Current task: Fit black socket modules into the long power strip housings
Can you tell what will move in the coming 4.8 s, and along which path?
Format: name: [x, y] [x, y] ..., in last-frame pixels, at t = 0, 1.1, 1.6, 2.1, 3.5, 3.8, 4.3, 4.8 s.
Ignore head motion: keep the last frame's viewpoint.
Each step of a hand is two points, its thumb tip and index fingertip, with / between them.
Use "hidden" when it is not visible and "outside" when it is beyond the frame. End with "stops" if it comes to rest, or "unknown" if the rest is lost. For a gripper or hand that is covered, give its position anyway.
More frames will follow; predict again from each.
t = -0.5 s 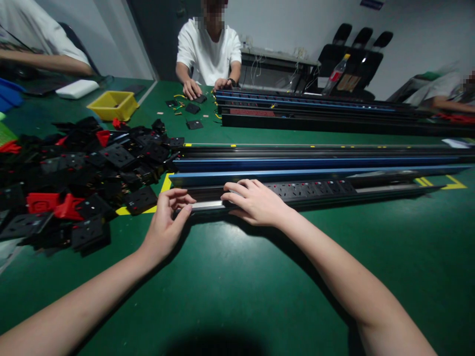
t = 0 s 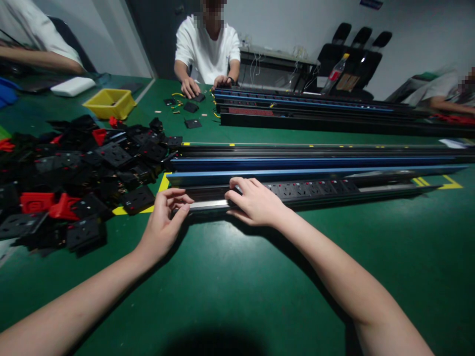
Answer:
black socket module: [138, 200] [133, 196] [136, 194] [152, 196] [165, 196] [168, 197] [162, 194] [168, 197]
left hand: [189, 206]/[183, 192] [175, 196]/[171, 188] [174, 196]/[170, 185] [165, 192]/[159, 181] [151, 182]/[147, 180] [153, 182]/[148, 179] [169, 191]/[163, 184] [174, 191]/[171, 190]

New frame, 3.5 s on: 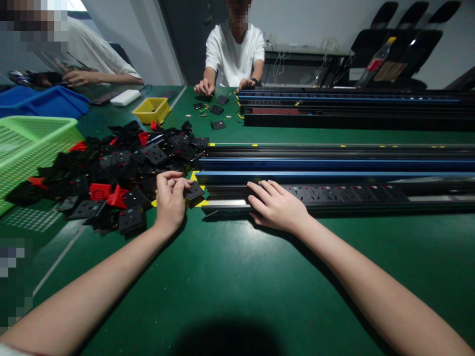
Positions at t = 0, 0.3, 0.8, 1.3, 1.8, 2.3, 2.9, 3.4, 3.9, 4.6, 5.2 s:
black socket module: [194, 193] [196, 194] [190, 191] [194, 193] [196, 195] [195, 196] [198, 199] [197, 199] [200, 198] [201, 197] [210, 197]
left hand: [183, 179]/[180, 177] [185, 179]/[181, 176] [197, 188]/[192, 181] [202, 188]/[199, 188] [193, 186]/[192, 183] [193, 185]/[197, 183] [198, 186]/[200, 184] [198, 186]/[199, 184] [198, 187]/[199, 185] [199, 191]/[190, 191] [208, 196]/[198, 198]
right hand: [254, 212]/[251, 199] [253, 212]/[251, 199] [254, 212]/[251, 199] [254, 211]/[250, 199] [254, 211]/[251, 199] [253, 211]/[251, 199] [253, 211]/[252, 199] [253, 212]/[251, 199] [254, 211]/[251, 199] [253, 211]/[251, 199] [253, 210]/[246, 186]

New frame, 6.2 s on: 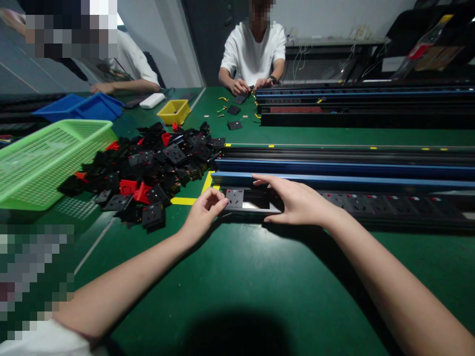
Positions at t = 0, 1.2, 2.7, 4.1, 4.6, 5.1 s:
black socket module: [235, 199] [261, 201] [262, 201] [269, 202] hidden hidden
left hand: [228, 199]/[222, 203] [235, 209]/[237, 211] [235, 210]/[234, 211] [236, 209]/[237, 211] [167, 162]/[147, 145] [180, 172]/[159, 159]
right hand: [269, 220]/[255, 176] [268, 222]/[251, 177] [268, 218]/[246, 189] [267, 217]/[261, 201] stops

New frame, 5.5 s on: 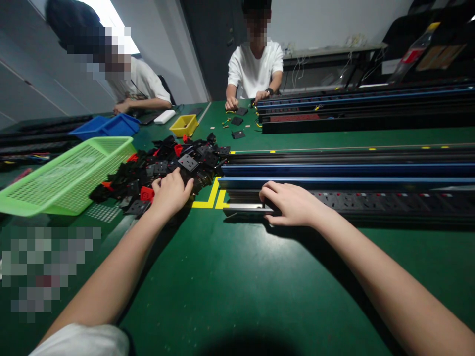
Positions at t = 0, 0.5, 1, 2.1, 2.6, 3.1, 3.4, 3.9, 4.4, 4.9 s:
black socket module: hidden [189, 181] [190, 184] [220, 200] [217, 202] [219, 198] stops
left hand: [191, 180]/[178, 169] [195, 182]/[187, 172] [193, 189]/[189, 173] [215, 191]/[219, 189] [215, 193]/[220, 192] [215, 190]/[216, 186] [219, 192]/[220, 186] [217, 191]/[222, 188] stops

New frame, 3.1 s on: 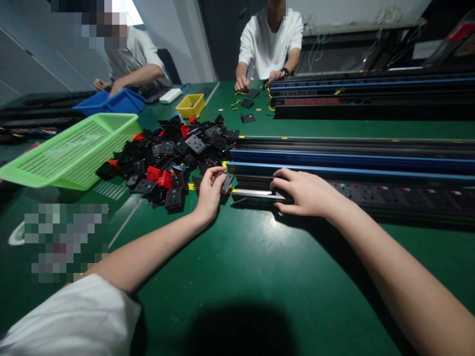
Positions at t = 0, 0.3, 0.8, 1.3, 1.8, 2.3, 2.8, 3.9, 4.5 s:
black socket module: [227, 183] [230, 184] [231, 183] [230, 183] [230, 183] [232, 184] [232, 184] [254, 186] [268, 190]
left hand: [224, 174]/[224, 169] [228, 176]/[229, 170] [226, 175]/[230, 172] [222, 176]/[228, 173] [223, 176]/[228, 172] [225, 179]/[229, 173] [234, 183]/[232, 168] [243, 188]/[236, 175] [248, 196]/[251, 195]
right hand: [277, 204]/[274, 191] [277, 204]/[273, 190] [277, 204]/[274, 191] [277, 204]/[274, 191] [277, 204]/[274, 191] [278, 204]/[274, 190] [277, 204]/[275, 190] [277, 203]/[271, 180] [279, 207]/[266, 164]

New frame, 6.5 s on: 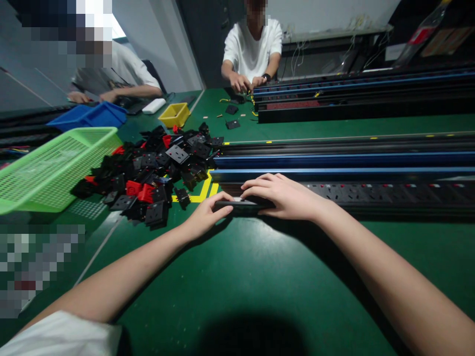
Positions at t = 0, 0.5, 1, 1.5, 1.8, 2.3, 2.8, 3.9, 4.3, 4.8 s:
black socket module: [183, 198] [183, 198] [183, 198] [183, 198] [183, 198] [187, 197] hidden [212, 190] [209, 184] [209, 187]
left hand: [234, 207]/[234, 205] [234, 207]/[234, 206] [234, 208]/[234, 205] [233, 208]/[234, 202] [226, 210]/[223, 197] [228, 209]/[221, 197] [224, 210]/[216, 187] [215, 197]/[207, 183] [212, 190]/[200, 180] [206, 184]/[205, 176]
right hand: [261, 212]/[242, 199] [262, 210]/[257, 202] [261, 212]/[255, 203] [262, 211]/[259, 204] stops

